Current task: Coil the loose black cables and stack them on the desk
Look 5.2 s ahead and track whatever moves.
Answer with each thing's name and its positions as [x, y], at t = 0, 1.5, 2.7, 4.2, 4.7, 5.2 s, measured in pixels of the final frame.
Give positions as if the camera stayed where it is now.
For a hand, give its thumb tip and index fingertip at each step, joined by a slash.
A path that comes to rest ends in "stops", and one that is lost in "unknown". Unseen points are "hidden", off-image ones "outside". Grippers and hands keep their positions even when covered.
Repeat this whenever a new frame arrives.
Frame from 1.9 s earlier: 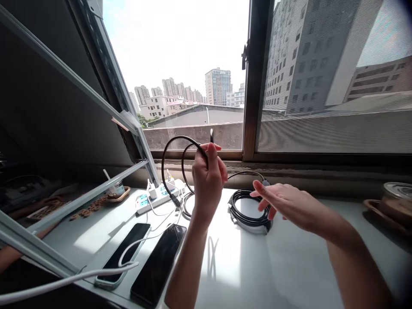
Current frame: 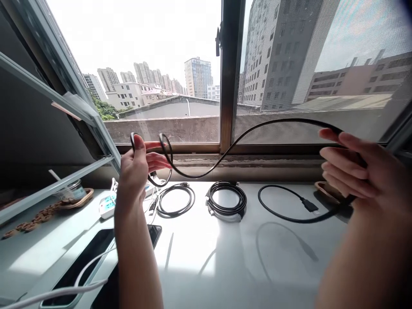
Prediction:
black cable: [235, 146] [232, 167] [235, 164] [242, 174] [240, 179] [233, 176]
left hand: [138, 131]/[162, 147] [217, 148]/[198, 178] [231, 166]/[230, 169] [222, 151]/[213, 171] [227, 151]/[212, 176] [222, 147]/[202, 172]
right hand: [329, 136]/[314, 139] [245, 158]/[241, 142] unknown

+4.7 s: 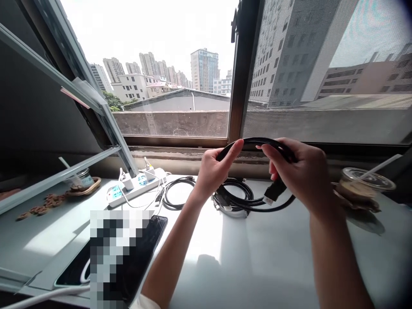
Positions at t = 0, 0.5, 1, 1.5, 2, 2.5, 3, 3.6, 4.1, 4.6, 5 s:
black cable: [256, 173] [247, 170] [249, 169] [263, 170] [247, 158] [251, 156] [232, 167] [249, 149] [237, 173] [235, 191] [234, 191]
left hand: [244, 143]/[225, 170] [239, 139]/[215, 164] [237, 139]/[217, 165] [253, 141]/[232, 171] [264, 151]/[249, 184] [268, 164]/[255, 185] [228, 150]/[204, 163] [231, 160]/[225, 177] [227, 177]/[219, 189] [226, 195]/[220, 200] [223, 197]/[220, 202]
right hand: [262, 147]/[262, 155] [248, 160]/[258, 148] [272, 162]/[267, 129] [284, 159]/[277, 129] [249, 163]/[253, 140] [255, 159]/[257, 145] [254, 165]/[258, 161] [267, 154]/[269, 146] [254, 179]/[252, 179] [248, 191]/[254, 195] [246, 187]/[251, 190]

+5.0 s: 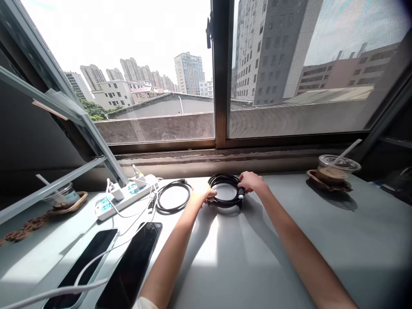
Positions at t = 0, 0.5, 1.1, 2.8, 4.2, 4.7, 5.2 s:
black cable: [173, 197] [173, 197] [173, 197] [181, 190] [182, 159] [213, 149] [213, 183]
left hand: [216, 196]/[213, 202] [203, 171]/[203, 179] [252, 188]/[245, 192] [179, 161]/[175, 166] [145, 137]/[134, 129] [122, 134]/[114, 132] [139, 128]/[155, 166]
right hand: [236, 184]/[242, 187] [240, 177]/[242, 178] [240, 157]/[242, 158] [261, 143]/[268, 141] [253, 133]/[243, 141] unknown

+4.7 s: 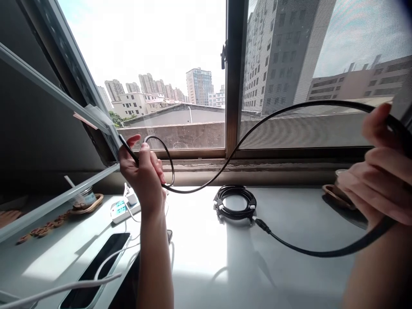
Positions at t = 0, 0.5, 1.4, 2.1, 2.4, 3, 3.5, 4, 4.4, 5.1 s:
black cable: [229, 159] [238, 191] hidden hidden [298, 210] [265, 200] [270, 190] [287, 182] [263, 159] [258, 170]
left hand: [152, 144]/[147, 142] [172, 141]/[180, 174] [151, 165]/[181, 179] [272, 206]/[249, 161] [242, 172]/[244, 177] [236, 164]/[216, 193] [240, 164]/[234, 191] [271, 185]/[275, 199] [232, 154]/[234, 168] [232, 156]/[236, 162]

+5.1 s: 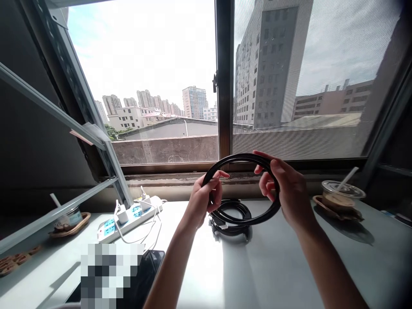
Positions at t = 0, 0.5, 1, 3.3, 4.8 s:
black cable: [243, 189] [242, 198] [233, 199] [234, 214] [238, 212]
left hand: [224, 173]/[228, 178] [221, 169]/[235, 189] [227, 176]/[206, 200] [217, 210]/[220, 204] [219, 209]/[222, 196]
right hand: [271, 161]/[254, 153] [256, 173]/[250, 175] [237, 180]/[243, 182] [244, 207]/[236, 199] [241, 201]/[241, 197]

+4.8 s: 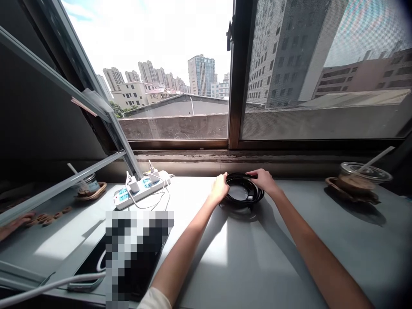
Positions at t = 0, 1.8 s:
left hand: [224, 185]/[227, 173] [215, 182]/[212, 181]
right hand: [246, 178]/[247, 175] [252, 182]/[253, 183]

